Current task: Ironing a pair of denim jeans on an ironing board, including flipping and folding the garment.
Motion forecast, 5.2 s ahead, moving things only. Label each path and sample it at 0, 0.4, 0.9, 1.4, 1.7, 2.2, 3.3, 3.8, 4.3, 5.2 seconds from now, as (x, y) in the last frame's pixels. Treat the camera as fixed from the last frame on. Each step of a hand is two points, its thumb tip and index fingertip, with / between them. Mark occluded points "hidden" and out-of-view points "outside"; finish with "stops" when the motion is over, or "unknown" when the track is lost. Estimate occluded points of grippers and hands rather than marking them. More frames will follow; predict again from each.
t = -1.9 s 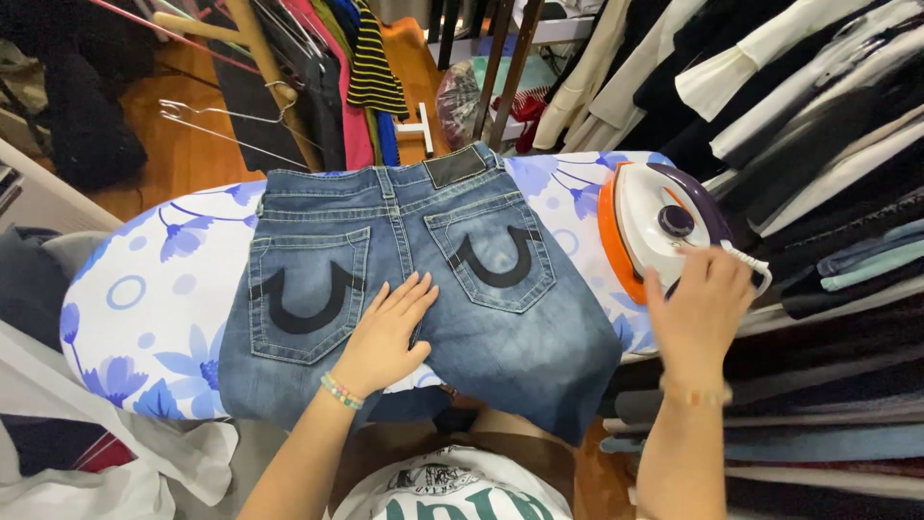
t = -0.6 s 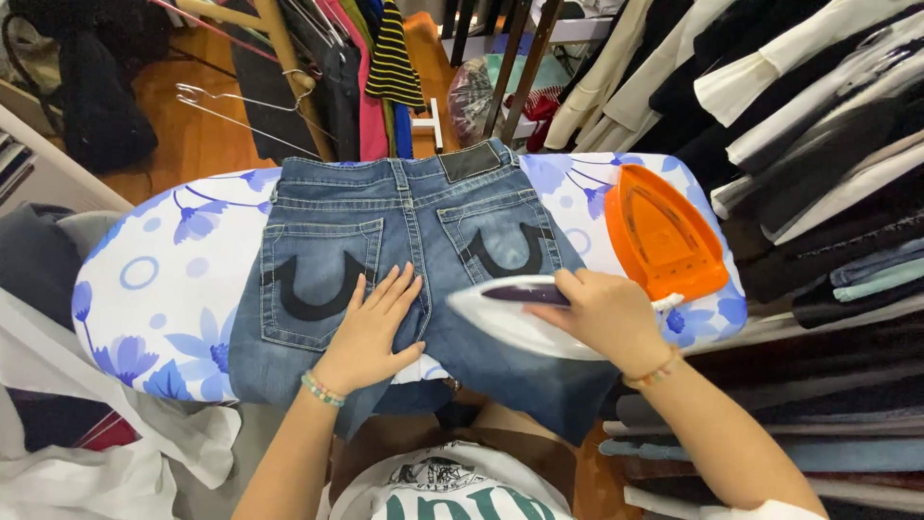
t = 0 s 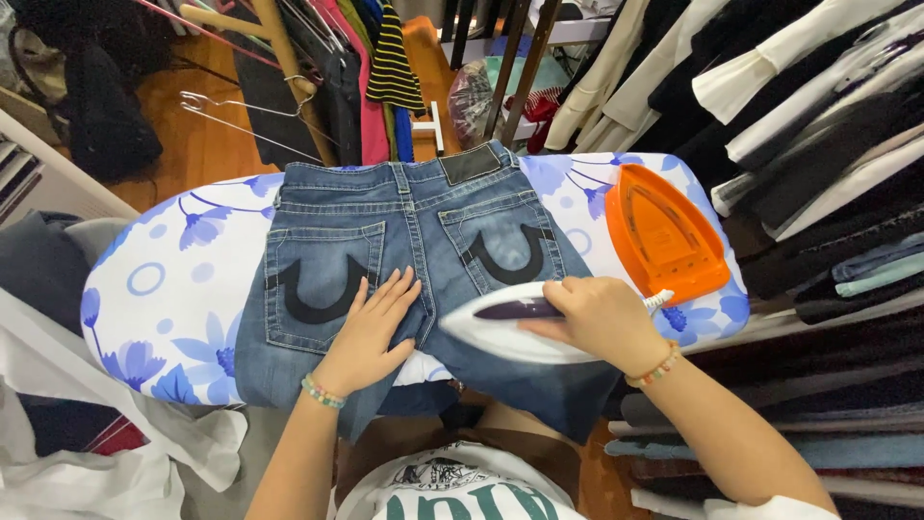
white and purple iron: (531, 322) (585, 341) (618, 369) (614, 300) (549, 286) (565, 305) (568, 272) (558, 278) (531, 286) (474, 288)
left hand: (414, 341)/(422, 284) (411, 342)/(422, 287) (411, 338)/(422, 286) (410, 342)/(422, 288) (411, 342)/(420, 287) (411, 343)/(420, 289) (411, 343)/(419, 287) (412, 340)/(418, 285) (412, 342)/(414, 282) (411, 343)/(402, 274)
right hand: (527, 327)/(561, 307) (580, 339)/(622, 334) (614, 355)/(672, 382) (600, 278)/(646, 296) (531, 264)/(573, 272) (550, 283)/(592, 294) (559, 241)/(601, 252) (548, 255)/(595, 265) (521, 277)/(559, 274) (460, 270)/(494, 276)

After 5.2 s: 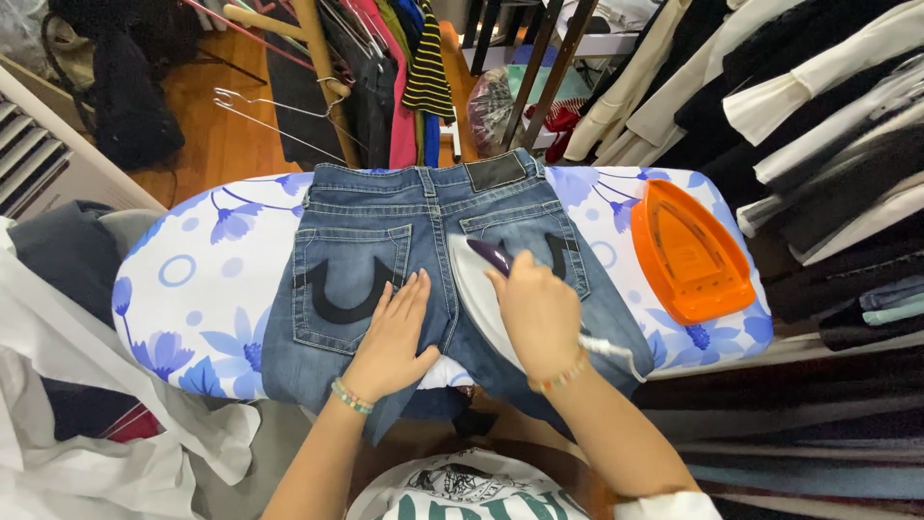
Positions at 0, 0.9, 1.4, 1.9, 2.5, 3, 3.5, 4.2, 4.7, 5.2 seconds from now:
white and purple iron: (502, 296) (550, 371) (556, 375) (617, 380) (621, 266) (582, 190) (576, 176) (545, 178) (528, 193) (551, 188)
left hand: (434, 347)/(430, 277) (426, 341)/(427, 279) (425, 341)/(428, 278) (431, 345)/(471, 313) (487, 390)/(522, 350) (549, 408)/(581, 390) (516, 400)/(558, 394) (525, 441)/(555, 430) (514, 406)/(538, 373) (460, 334)/(465, 294)
right hand: (488, 277)/(522, 285) (540, 373)/(591, 365) (550, 384)/(594, 370) (614, 376)/(663, 388) (633, 251)/(657, 249) (589, 143)/(640, 172) (584, 134)/(624, 154) (541, 144)/(566, 155) (521, 161)/(543, 171) (551, 155)/(571, 163)

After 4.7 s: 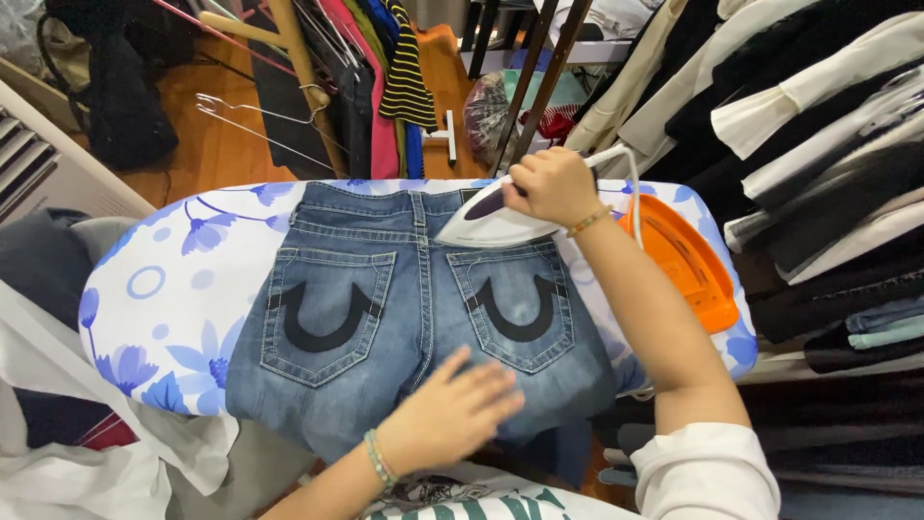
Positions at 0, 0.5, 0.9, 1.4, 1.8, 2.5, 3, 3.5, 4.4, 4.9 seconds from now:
white and purple iron: (511, 212) (534, 207) (505, 210) (507, 207) (502, 203) (482, 260) (465, 250) (468, 247) (492, 289) (570, 276)
left hand: (491, 434)/(515, 401) (437, 357)/(443, 315) (433, 360)/(442, 315) (431, 362)/(440, 317) (430, 364)/(437, 318) (425, 366)/(430, 320) stops
right hand: (504, 179)/(527, 189) (535, 173)/(555, 182) (505, 181)/(527, 188) (505, 174)/(526, 184) (493, 160)/(519, 180) (468, 225)/(504, 218) (452, 216)/(476, 207) (459, 217)/(484, 207) (487, 253)/(514, 246) (567, 242)/(598, 244)

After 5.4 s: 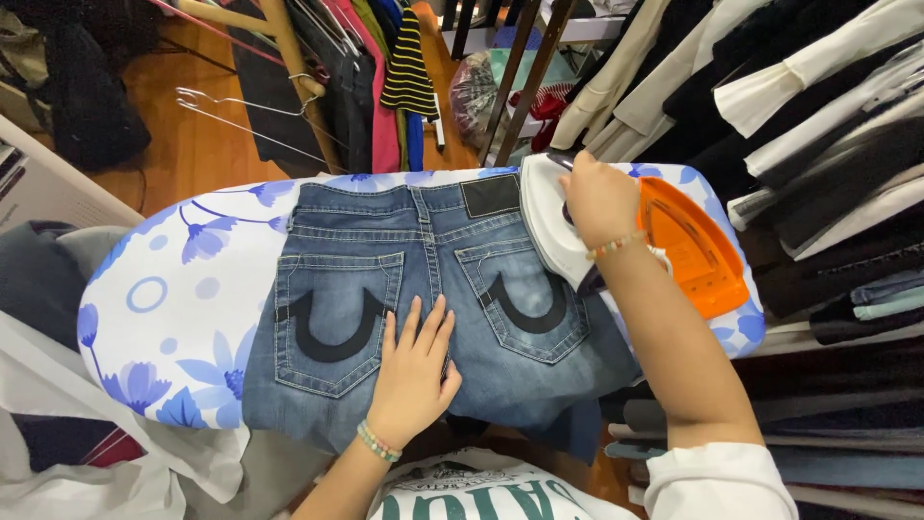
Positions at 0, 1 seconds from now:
white and purple iron: (563, 217) (712, 277)
right hand: (560, 181)/(586, 182) (722, 242)/(759, 252)

